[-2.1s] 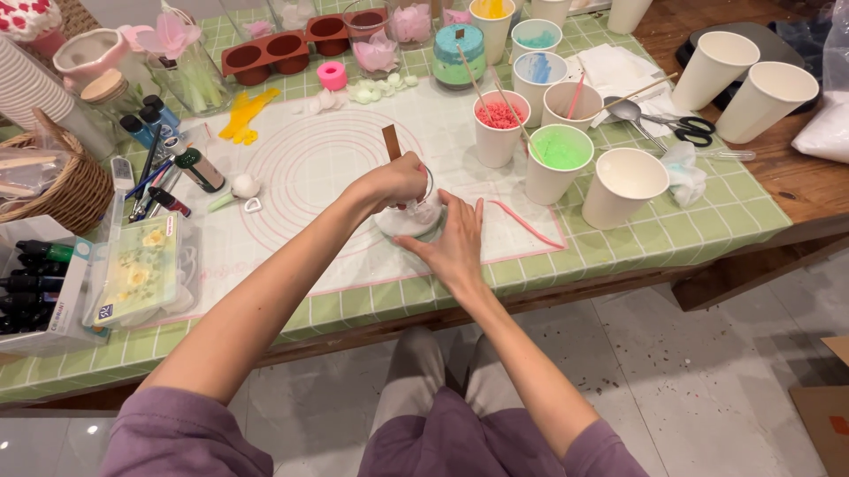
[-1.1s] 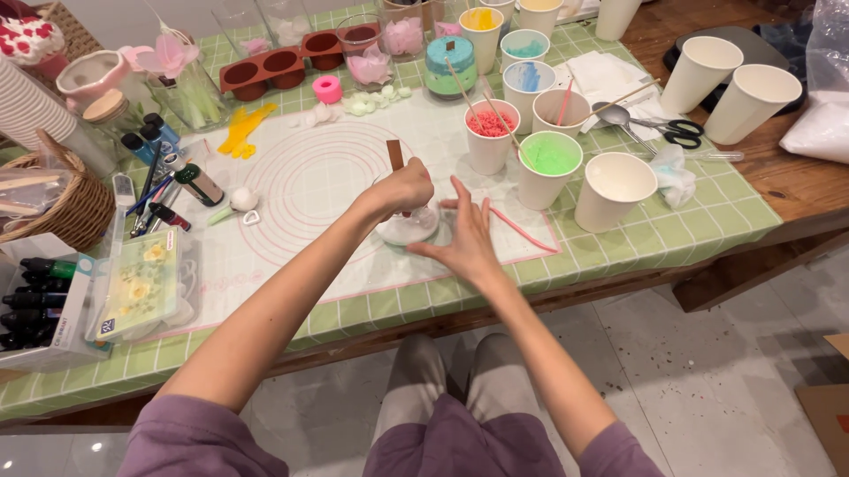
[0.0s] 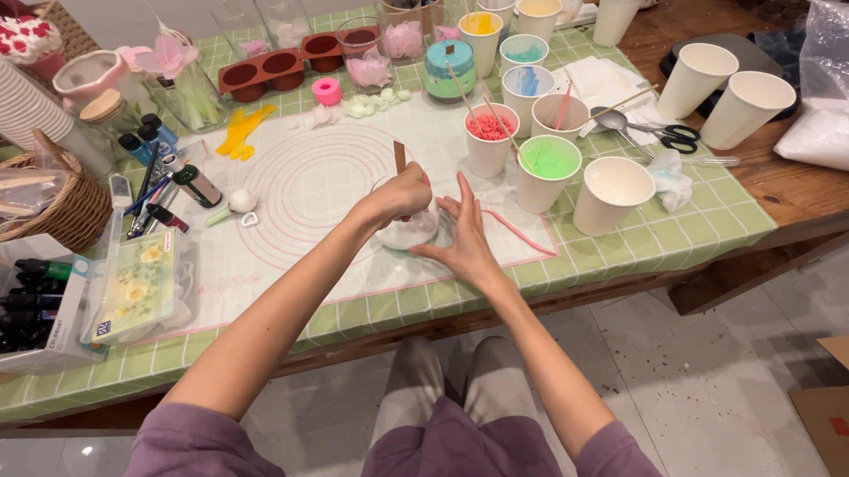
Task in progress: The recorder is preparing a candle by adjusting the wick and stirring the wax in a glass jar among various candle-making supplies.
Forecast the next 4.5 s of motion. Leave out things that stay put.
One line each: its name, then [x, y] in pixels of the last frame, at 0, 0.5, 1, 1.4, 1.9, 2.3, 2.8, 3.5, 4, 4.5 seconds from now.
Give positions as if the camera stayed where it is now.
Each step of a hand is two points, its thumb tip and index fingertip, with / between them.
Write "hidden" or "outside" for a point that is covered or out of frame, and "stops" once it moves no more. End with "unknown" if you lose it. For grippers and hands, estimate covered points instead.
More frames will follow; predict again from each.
crumpled white tissue: [418, 219] [422, 216] [426, 213] [407, 182] [361, 194] [380, 227] [398, 199] [423, 271] [463, 250] [464, 248]
left hand: [422, 196]/[423, 189] [420, 188]/[419, 187] [418, 200]/[426, 188] [399, 193]/[407, 173] [386, 195]/[388, 186] [393, 193]/[406, 191] [397, 202]/[406, 174] [385, 227]/[384, 206] [398, 238]/[411, 214] [404, 247]/[418, 231]
right hand: [411, 254]/[462, 173] [398, 249]/[461, 182] [413, 251]/[466, 172] [401, 251]/[460, 184] [404, 254]/[452, 196] [418, 244]/[430, 205] [402, 224]/[411, 195] [432, 265]/[420, 256] [471, 246]/[460, 240] [472, 245]/[461, 236]

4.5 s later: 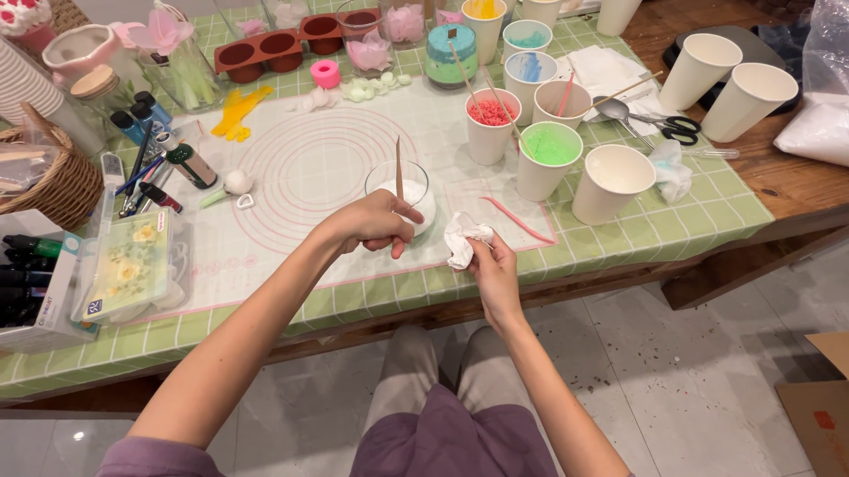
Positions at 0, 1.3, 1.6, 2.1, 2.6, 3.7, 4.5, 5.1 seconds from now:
glass jar with white wax and wooden wick: [401, 201] [401, 201] [401, 201] [401, 201] [401, 201] [404, 220] [400, 216] [377, 228]
crumpled white tissue: [463, 240] [460, 239] [498, 231] [548, 248] [533, 246] [496, 249] [480, 253] [481, 252]
left hand: [402, 237]/[417, 221] [397, 209]/[419, 191] [488, 259]/[494, 223] [528, 262]/[514, 229] [399, 221]/[404, 231] [399, 225]/[384, 232] [406, 226]/[405, 223] [327, 230]/[344, 225]
right hand: [472, 237]/[460, 228] [470, 239]/[459, 230] [513, 240]/[497, 240] [558, 241]/[539, 243] [543, 234]/[525, 241] [514, 234]/[488, 243] [497, 247]/[478, 248] [498, 245]/[476, 245]

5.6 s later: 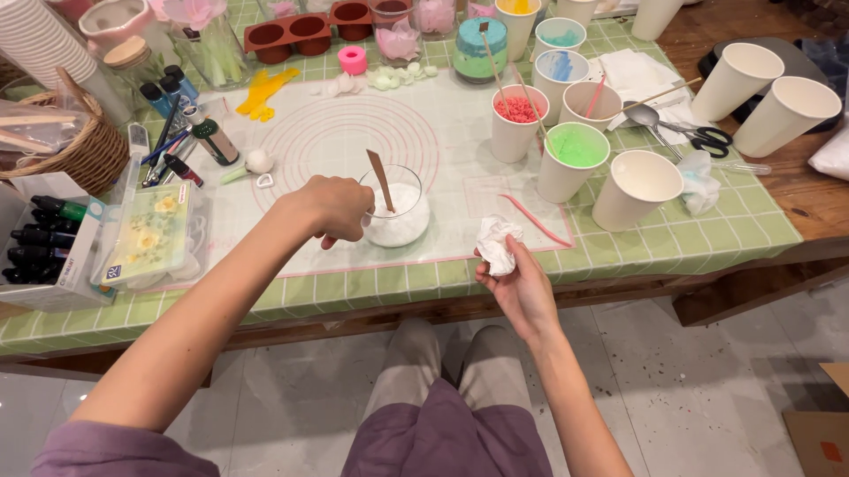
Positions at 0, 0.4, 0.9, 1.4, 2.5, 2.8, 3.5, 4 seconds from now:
glass jar with white wax and wooden wick: [394, 209] [394, 207] [394, 207] [394, 207] [394, 207] [394, 207] [402, 209] [401, 161]
crumpled white tissue: [496, 245] [493, 245] [491, 245] [489, 244] [478, 245] [506, 238] [535, 250] [525, 246]
left hand: [335, 226]/[358, 220] [353, 235]/[368, 236] [370, 238]/[385, 241] [378, 242]/[401, 235] [429, 217]/[451, 209] [506, 281]/[510, 242] [431, 220]/[434, 198] [394, 166]/[385, 147]
right hand: [514, 239]/[492, 238] [510, 240]/[489, 240] [508, 239]/[486, 240] [506, 238]/[485, 239] [513, 234]/[473, 238] [532, 242]/[509, 243] [547, 245]/[534, 232] [527, 250]/[525, 224]

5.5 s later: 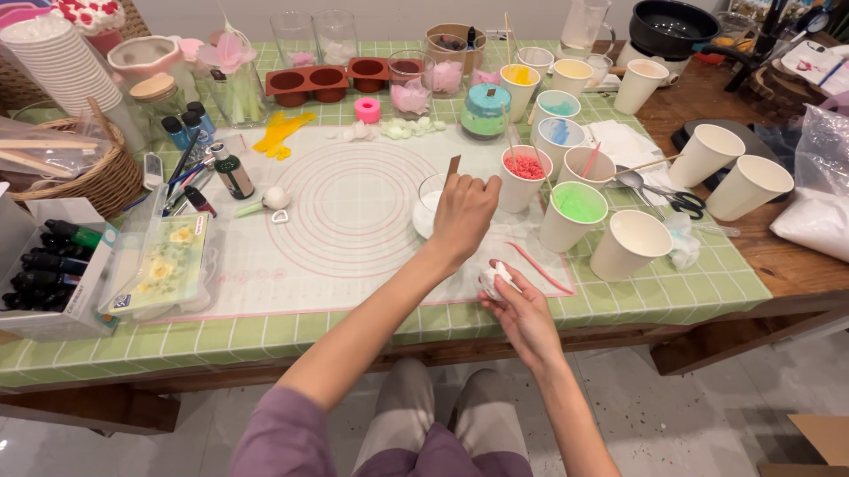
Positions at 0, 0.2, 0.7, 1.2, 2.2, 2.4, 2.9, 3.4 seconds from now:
glass jar with white wax and wooden wick: [440, 209] [445, 213] [449, 217] [465, 226] [473, 233] stops
crumpled white tissue: [494, 278] [538, 285] [481, 262] [501, 238] [560, 267] [699, 290] [775, 213] [775, 213]
left hand: [481, 199]/[488, 196] [407, 172]/[402, 191] [421, 234]/[423, 198] [434, 267]/[434, 238] [424, 237]/[415, 221] [515, 309]/[512, 300] [780, 333]/[786, 310] outside
right hand: [502, 280]/[492, 262] [546, 273]/[529, 283] [468, 259]/[486, 227] [492, 253]/[497, 211] [563, 291]/[556, 263] [683, 313]/[697, 307] [715, 292]/[756, 262] outside

